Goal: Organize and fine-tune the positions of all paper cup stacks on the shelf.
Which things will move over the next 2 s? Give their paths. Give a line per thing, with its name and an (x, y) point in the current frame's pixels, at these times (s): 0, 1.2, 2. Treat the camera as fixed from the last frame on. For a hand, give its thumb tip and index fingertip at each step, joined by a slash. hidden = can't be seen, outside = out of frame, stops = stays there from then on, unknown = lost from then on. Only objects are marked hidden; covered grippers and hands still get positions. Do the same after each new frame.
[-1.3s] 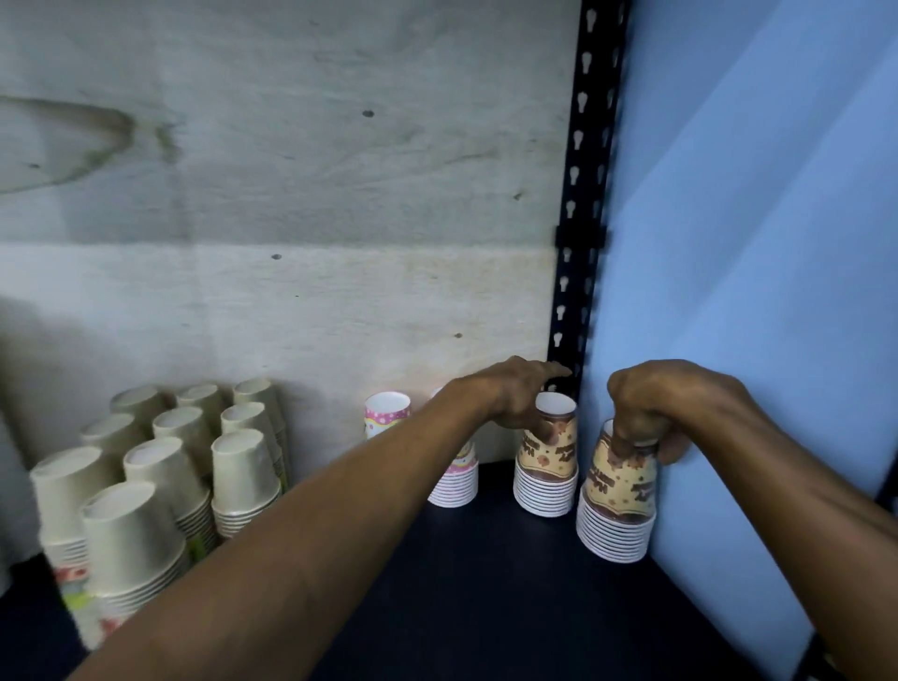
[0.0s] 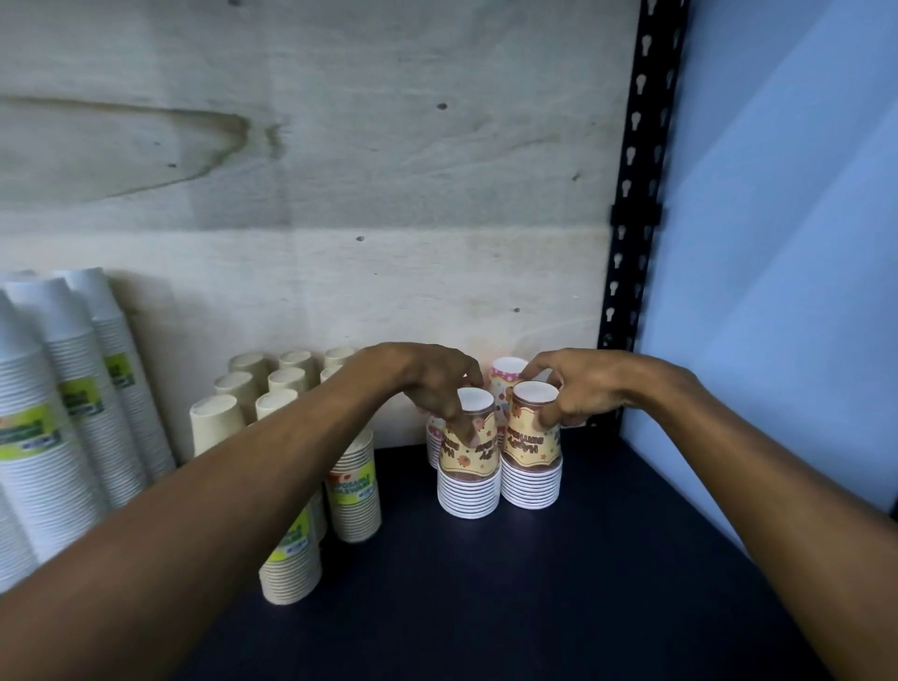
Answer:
left hand: (477, 438)/(481, 386) (475, 439)/(474, 403) (478, 435)/(474, 394)
right hand: (534, 423)/(521, 378) (529, 422)/(514, 377) (532, 442)/(496, 365)

